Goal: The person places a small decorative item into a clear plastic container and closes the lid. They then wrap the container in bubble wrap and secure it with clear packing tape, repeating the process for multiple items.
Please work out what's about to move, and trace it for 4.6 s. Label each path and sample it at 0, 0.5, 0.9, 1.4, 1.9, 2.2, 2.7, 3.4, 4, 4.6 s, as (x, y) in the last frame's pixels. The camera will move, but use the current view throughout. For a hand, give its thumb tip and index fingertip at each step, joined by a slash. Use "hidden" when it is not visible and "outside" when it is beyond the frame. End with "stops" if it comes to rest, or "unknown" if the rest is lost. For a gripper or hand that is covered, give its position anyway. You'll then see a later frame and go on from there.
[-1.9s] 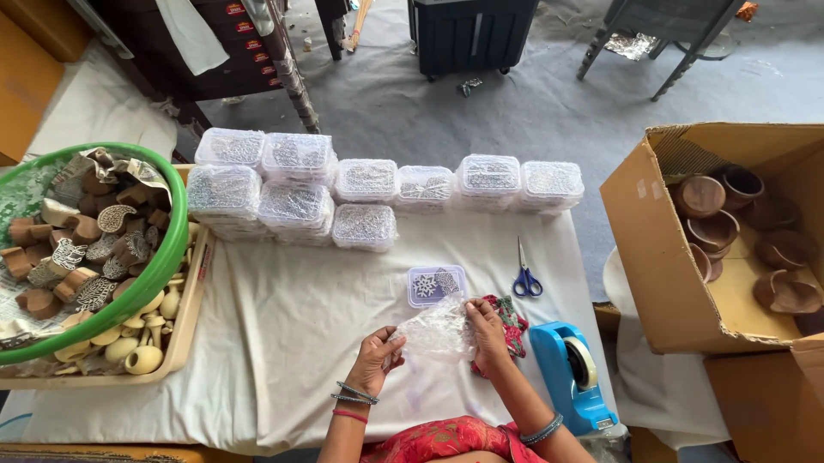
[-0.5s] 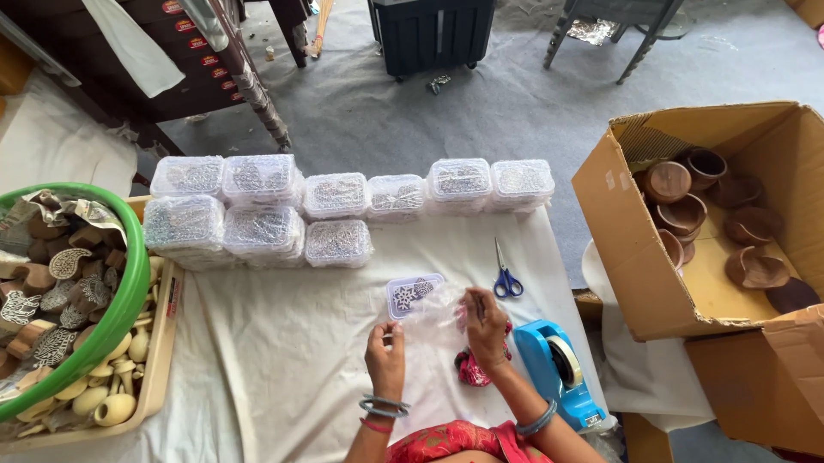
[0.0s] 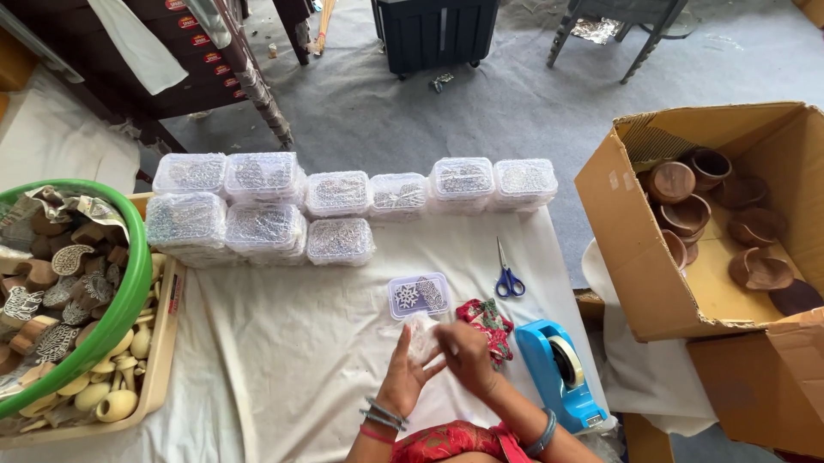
clear plastic wrap sheet: (422, 340) (422, 329) (430, 332) (445, 339) (448, 326) (447, 323) (443, 317) (459, 336) (448, 327) (445, 316)
left hand: (405, 333)/(426, 327) (412, 333)/(418, 313) (414, 336)/(420, 320) (402, 340)/(404, 330) (456, 330)/(446, 301) (442, 294)/(432, 299) (417, 290)/(417, 291) (441, 314)/(432, 283) (435, 308)/(431, 291) (414, 293)/(417, 304)
right hand: (445, 328)/(444, 321) (426, 348)/(438, 318) (456, 323)/(455, 316) (492, 310)/(487, 303) (457, 305)/(455, 309) (473, 303)/(480, 294) (469, 302)/(468, 293) (468, 291)/(459, 295) (449, 312)/(467, 279) (471, 292)/(466, 293)

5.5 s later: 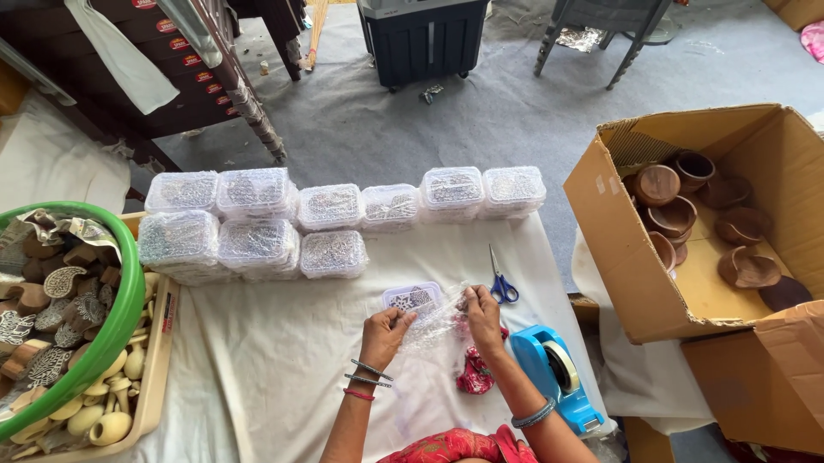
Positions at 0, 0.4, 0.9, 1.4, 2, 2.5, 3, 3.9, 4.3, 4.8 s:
clear plastic wrap sheet: (435, 322) (424, 329) (432, 315) (421, 336) (417, 315) (389, 308) (403, 315) (435, 347) (455, 337) (446, 340)
left hand: (413, 314)/(401, 329) (401, 313)/(403, 315) (389, 314)/(389, 317) (379, 315)/(377, 306) (369, 313)/(370, 318) (361, 298)/(367, 295) (374, 297)/(381, 300) (473, 390)/(450, 343) (437, 358)/(440, 348) (467, 378)/(456, 354)
right hand: (467, 289)/(460, 296) (447, 311)/(448, 300) (472, 289)/(473, 299) (464, 317)/(459, 305) (461, 308)/(465, 306) (445, 387)/(428, 371) (425, 334)/(426, 306) (456, 325)/(456, 315) (465, 319)/(464, 310) (458, 317)/(465, 312)

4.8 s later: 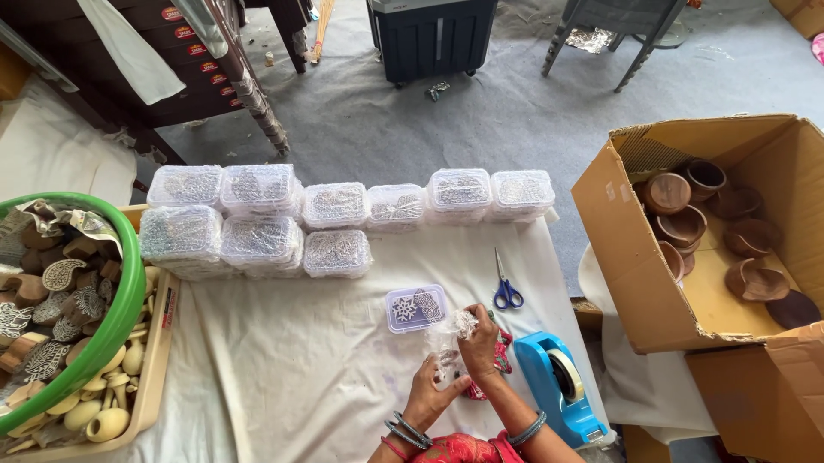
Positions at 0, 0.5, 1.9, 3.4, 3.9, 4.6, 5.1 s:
clear plastic wrap sheet: (448, 341) (433, 322) (406, 291) (411, 309) stops
left hand: (469, 380)/(457, 355) (401, 329)/(406, 327) (379, 290)/(378, 292) (392, 287)/(391, 295) (391, 289)/(382, 299) (412, 327)/(409, 305) (410, 333)/(410, 311)
right hand: (461, 318)/(468, 314) (459, 314)/(460, 310) (401, 301)/(407, 277) (417, 311)/(430, 283) (414, 310)/(428, 282) (416, 313)/(428, 283) (421, 320)/(427, 283)

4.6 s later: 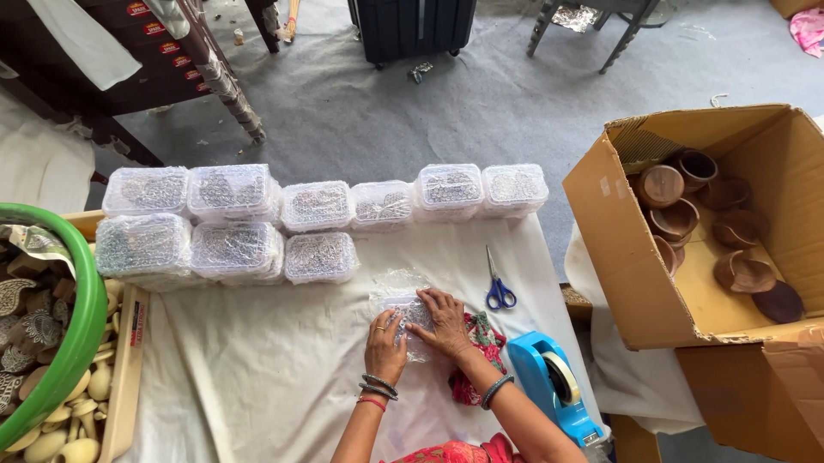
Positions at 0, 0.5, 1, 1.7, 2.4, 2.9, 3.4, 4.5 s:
clear plastic wrap sheet: (403, 313) (406, 315) (406, 313) (415, 313) (415, 313) (415, 316) (420, 329) (415, 310)
left hand: (404, 337)/(400, 314) (402, 343)/(401, 321) (395, 355)/(392, 321) (425, 344)/(410, 294) (416, 343)/(409, 293) (397, 342)/(393, 283) (387, 299)/(393, 317) (377, 329)/(378, 319)
right hand: (408, 324)/(420, 290) (413, 330)/(419, 289) (416, 355)/(421, 287) (429, 350)/(431, 288) (428, 350)/(432, 286) (426, 352)/(430, 287) (455, 294)/(446, 317) (456, 313)/(450, 306)

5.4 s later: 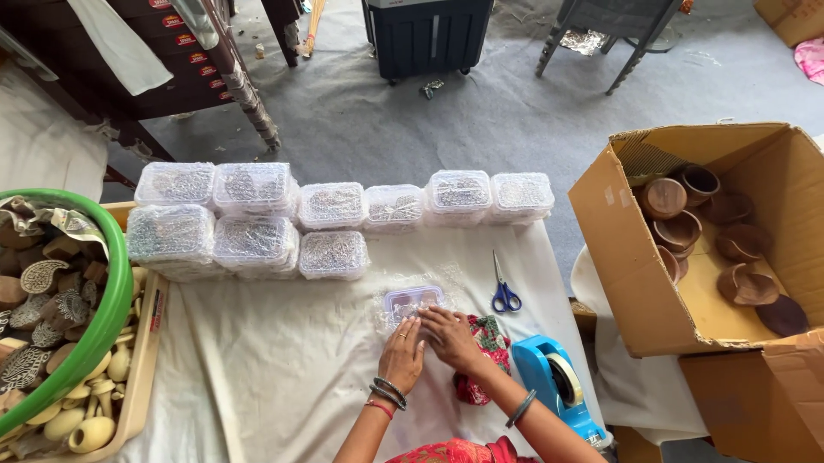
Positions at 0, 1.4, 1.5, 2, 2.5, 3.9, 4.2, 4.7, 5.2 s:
left hand: (422, 342)/(417, 319) (427, 335)/(422, 317) (416, 318)/(413, 297) (401, 292)/(408, 287) (416, 318)/(408, 289) (415, 313)/(411, 285) (414, 314)/(408, 291) (411, 315)/(407, 291) (356, 315)/(353, 295)
right hand: (426, 338)/(420, 318) (433, 317)/(435, 298) (434, 317)/(436, 299) (433, 314)/(436, 296) (434, 315)/(435, 296) (427, 311)/(429, 302) (429, 313)/(427, 301) (411, 317)/(417, 296) (413, 313)/(417, 287)

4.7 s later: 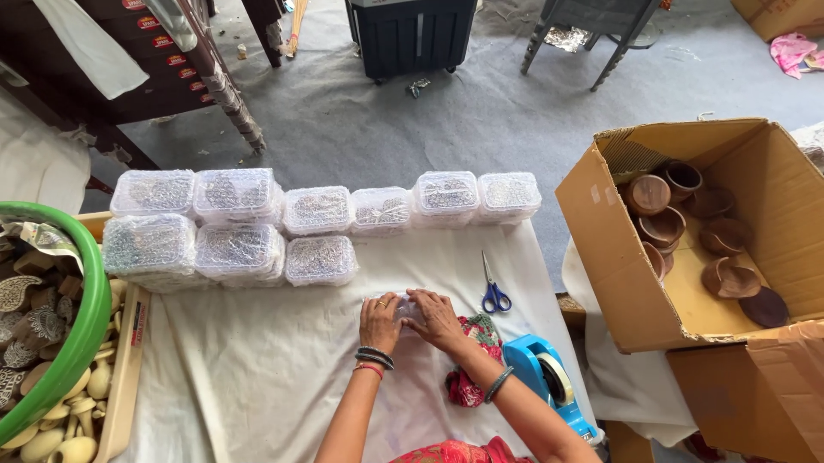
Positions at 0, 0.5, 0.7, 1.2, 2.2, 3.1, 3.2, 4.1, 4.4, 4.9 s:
strip of clear tape: hidden hidden hidden hidden hidden (591, 419) (593, 421) (613, 426) (562, 384) (439, 318)
left hand: (403, 321)/(398, 296) (347, 322)/(343, 302) (366, 313)/(364, 287) (402, 321)/(396, 295) (404, 315)/(396, 292) (405, 313)/(396, 291) (405, 313)/(396, 290) (405, 314)/(396, 291) (408, 315)/(399, 293) (409, 319)/(401, 298)
right hand: (403, 323)/(408, 301) (405, 320)/(408, 292) (404, 319)/(407, 292) (406, 319)/(407, 294) (594, 379)/(594, 375) (595, 408)/(593, 414) (601, 415)/(600, 424) (626, 437)/(627, 437) (563, 393)/(565, 390) (454, 319)/(443, 305)

